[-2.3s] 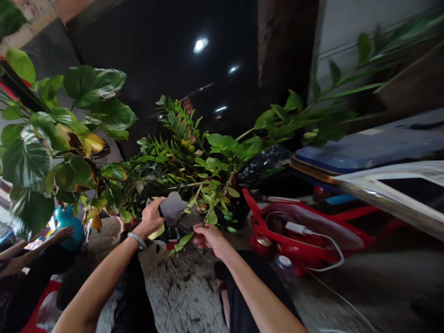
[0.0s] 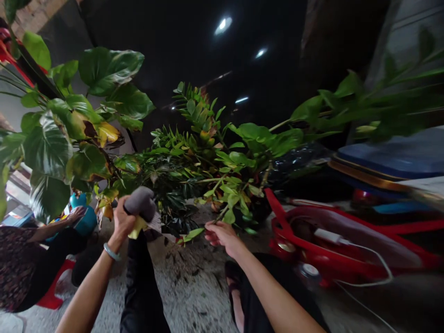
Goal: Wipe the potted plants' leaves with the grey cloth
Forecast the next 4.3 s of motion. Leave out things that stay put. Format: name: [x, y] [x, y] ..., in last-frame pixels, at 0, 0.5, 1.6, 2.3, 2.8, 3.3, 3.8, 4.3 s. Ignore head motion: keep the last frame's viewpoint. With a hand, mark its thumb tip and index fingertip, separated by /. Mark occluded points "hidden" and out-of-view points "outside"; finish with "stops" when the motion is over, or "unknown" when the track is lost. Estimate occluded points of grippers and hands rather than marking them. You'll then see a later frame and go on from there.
grey and yellow cloth: [141, 207] hidden [190, 257] [199, 263] [216, 267] [224, 261] [164, 208] [175, 205]

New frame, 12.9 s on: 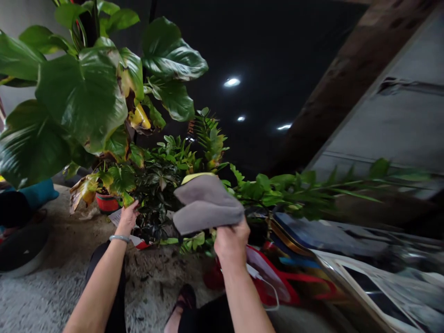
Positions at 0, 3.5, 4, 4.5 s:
grey and yellow cloth: [206, 204] [163, 211] [159, 223] [175, 217]
left hand: [139, 201]/[134, 200] [137, 210]/[140, 212] unknown
right hand: [211, 214]/[217, 204] [171, 218]/[174, 207] [172, 231]/[168, 209] [186, 228]/[187, 210]

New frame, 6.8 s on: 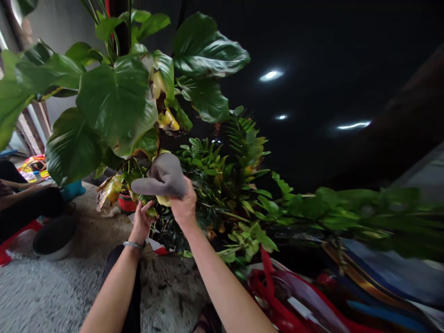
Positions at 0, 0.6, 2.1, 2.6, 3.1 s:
grey and yellow cloth: [162, 179] [165, 245] [169, 225] [183, 233] [208, 228]
left hand: [142, 201]/[153, 202] [141, 207]/[135, 204] unknown
right hand: [166, 193]/[173, 178] [174, 257]/[173, 243] [178, 236]/[179, 218] [193, 246]/[195, 230] [211, 243]/[219, 233]

